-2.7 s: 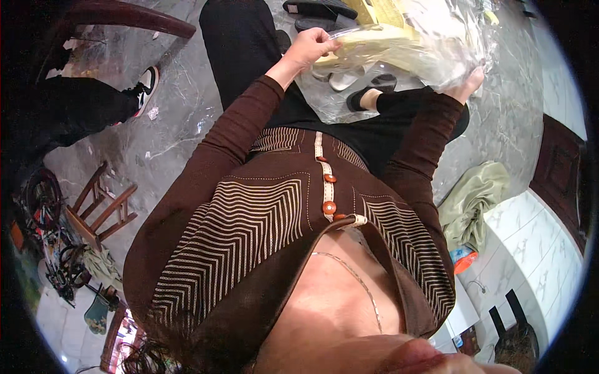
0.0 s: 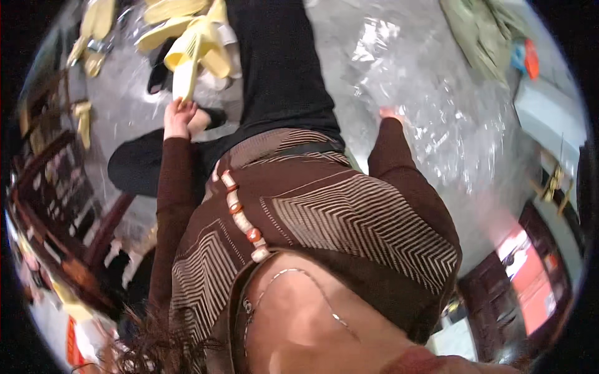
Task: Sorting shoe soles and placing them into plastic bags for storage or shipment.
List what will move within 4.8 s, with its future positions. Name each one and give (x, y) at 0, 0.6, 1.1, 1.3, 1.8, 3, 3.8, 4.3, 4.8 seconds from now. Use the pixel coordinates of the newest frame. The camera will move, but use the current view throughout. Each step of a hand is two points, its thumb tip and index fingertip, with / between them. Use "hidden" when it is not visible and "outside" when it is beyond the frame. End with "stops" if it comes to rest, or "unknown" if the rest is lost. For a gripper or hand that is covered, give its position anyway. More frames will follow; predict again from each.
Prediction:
clear plastic bag: (393, 75) (461, 113) hidden hidden hidden hidden hidden hidden hidden
pair of yellow slippers: (192, 51) (188, 46) (202, 54) (196, 74) (204, 77) (93, 288) (130, 198) hidden hidden
pair of black slippers: (161, 67) (161, 67) (161, 67) (152, 80) (182, 56) (52, 233) (125, 209) (161, 199) (161, 199)
pair of light grey slippers: (221, 65) (221, 65) (221, 65) (221, 65) (233, 92) (83, 194) (132, 185) (157, 181) (157, 181)
pair of yellow slippers: (173, 9) (173, 9) (173, 9) (173, 9) (173, 9) (173, 9) (173, 9) (192, 7) (150, 22)
left hand: (192, 99)/(188, 92) (178, 78)/(179, 78) (180, 74)/(175, 73) (165, 81)/(161, 76) (167, 72)/(172, 67) (80, 313)/(71, 302) (65, 59)/(69, 53) (101, 57)/(94, 60) (96, 63)/(94, 67)
right hand: (392, 107)/(393, 106) (429, 74)/(432, 78) (220, 2)/outside (240, 45)/(253, 45) (239, 52)/(252, 55) (81, 240)/(73, 220) (216, 28)/(217, 27) outside (158, 4)/(160, 5)

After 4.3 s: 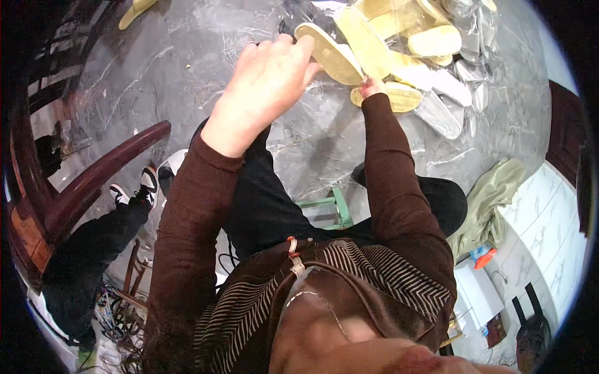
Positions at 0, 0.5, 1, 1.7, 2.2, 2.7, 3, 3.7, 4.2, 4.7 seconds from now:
pair of yellow slippers: (346, 50) (378, 104) (356, 132) (327, 105) stops
pair of yellow slippers: (398, 86) (398, 86) (398, 86) (388, 82) (383, 80) (378, 114) (366, 171) (326, 159) stops
clear plastic bag: (398, 88) (398, 88) (398, 88) (394, 87) (390, 86) (389, 141) (404, 203) (400, 142) (394, 131) (411, 145)
pair of black slippers: (295, 26) (295, 26) (295, 26) (295, 26) (295, 26) (295, 26) (295, 26) (295, 26) (304, 24) (343, 34)
clear plastic bag: hidden (325, 35) (325, 35) (325, 35) (325, 35) (325, 35) (325, 35) (325, 35) (310, 28) (352, 53)
left hand: (314, 64)/(300, 48) (294, 53)/(277, 43) (302, 48)/(290, 30) (335, 55)/(323, 37) (352, 54)/(343, 35) (322, 45)/(307, 37) (287, 26)/(276, 21) (258, 25)/(254, 24) (276, 38)/(273, 38) (321, 30)/(325, 27)
right hand: (368, 71)/(366, 70) (402, 113)/(401, 113) (361, 134)/(361, 132) (416, 83)/(416, 82) (413, 85)/(413, 86) (408, 137)/(408, 134) (446, 184)/(451, 181) (440, 148)/(458, 129) (435, 146)/(449, 128) (435, 163)/(429, 157)

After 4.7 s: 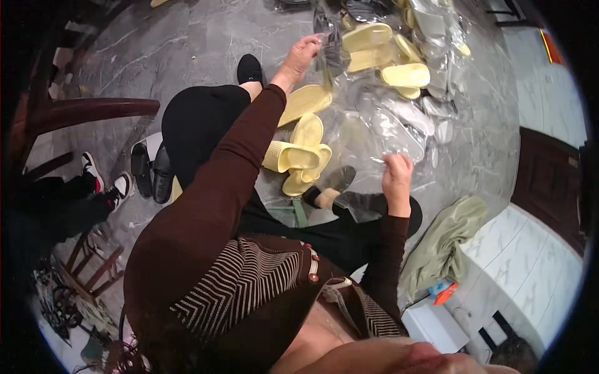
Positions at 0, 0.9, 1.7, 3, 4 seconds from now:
clear plastic bag: (374, 145) (323, 200) (357, 190) (348, 275) hidden
pair of black slippers: (332, 47) (306, 149) (312, 134) (318, 98) (279, 71)
clear plastic bag: (335, 54) (307, 198) (324, 172) (351, 272) hidden
left hand: (316, 44)/(320, 43) (308, 120)/(314, 117) (254, 55)/(253, 41) (260, 65)/(259, 58) (246, 72)/(245, 79)
right hand: (395, 165)/(390, 157) (363, 163)/(358, 156) (404, 151)/(412, 140) (330, 273)/(330, 270) (353, 122)/(361, 118)

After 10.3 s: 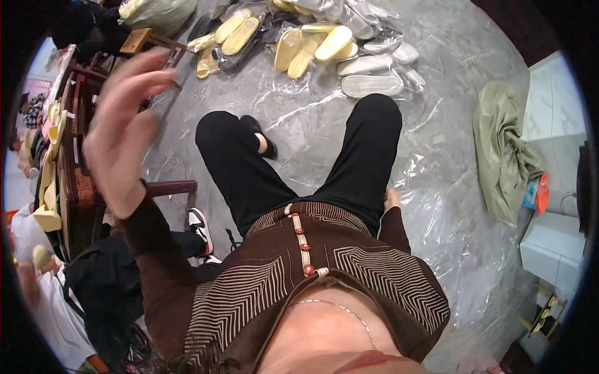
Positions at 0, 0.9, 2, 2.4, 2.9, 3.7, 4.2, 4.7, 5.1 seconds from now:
bagged yellow slippers with labels: (237, 31) (237, 31) (237, 31) (237, 31) (237, 31) (250, 51) (284, 59) (293, 60) (301, 34)
bagged yellow slippers: (206, 51) (206, 51) (206, 51) (206, 51) (206, 51) (216, 77) (257, 82) (258, 142) (240, 153)
bagged light grey slippers: hidden hidden (365, 54) (365, 54) (365, 54) (359, 54) (363, 62) (352, 131) (266, 168)
left hand: (162, 114)/(173, 76) (234, 128)/(235, 124) (173, 136)/(177, 143) (146, 116)/(145, 128) (199, 37)/(195, 41) (219, 57)/(216, 63) (280, 61)/(288, 66) (282, 123)/(291, 121) (325, 21)/(324, 16)
right hand: (388, 188)/(387, 191) outside (375, 246)/(371, 244) (426, 98)/(428, 106) outside (298, 12)/(303, 7) (294, 29)/(294, 22) (293, 81)/(293, 83) (394, 59)/(406, 62)

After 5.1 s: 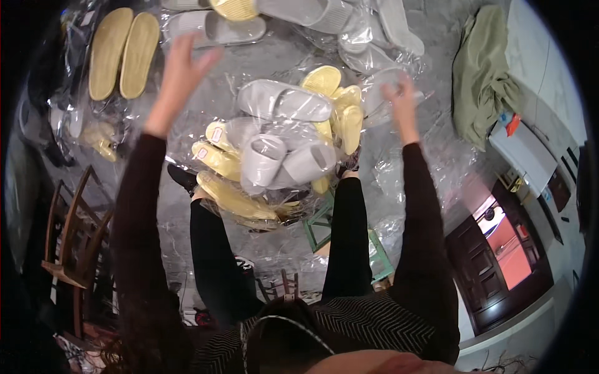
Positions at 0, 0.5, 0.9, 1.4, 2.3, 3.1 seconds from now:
bagged light grey slippers: (215, 23) (227, 69) (235, 98) (212, 110) (212, 110) hidden
bagged light grey slippers: (379, 79) (384, 94) (309, 106) (288, 137) hidden hidden
bagged light grey slippers: (393, 26) (393, 26) (393, 26) (345, 8) (270, 51) (314, 172)
left hand: (220, 54)/(207, 34) (295, 50)/(290, 32) (258, 147)/(254, 144) (83, 108)/(80, 108) (179, 98)/(176, 94) (235, 202)/(232, 198)
right hand: (382, 90)/(396, 76) (383, 71)/(385, 57) (273, 118)/(271, 112) (348, 45)/(356, 37) (237, 76)/(240, 61) (372, 194)/(369, 180)

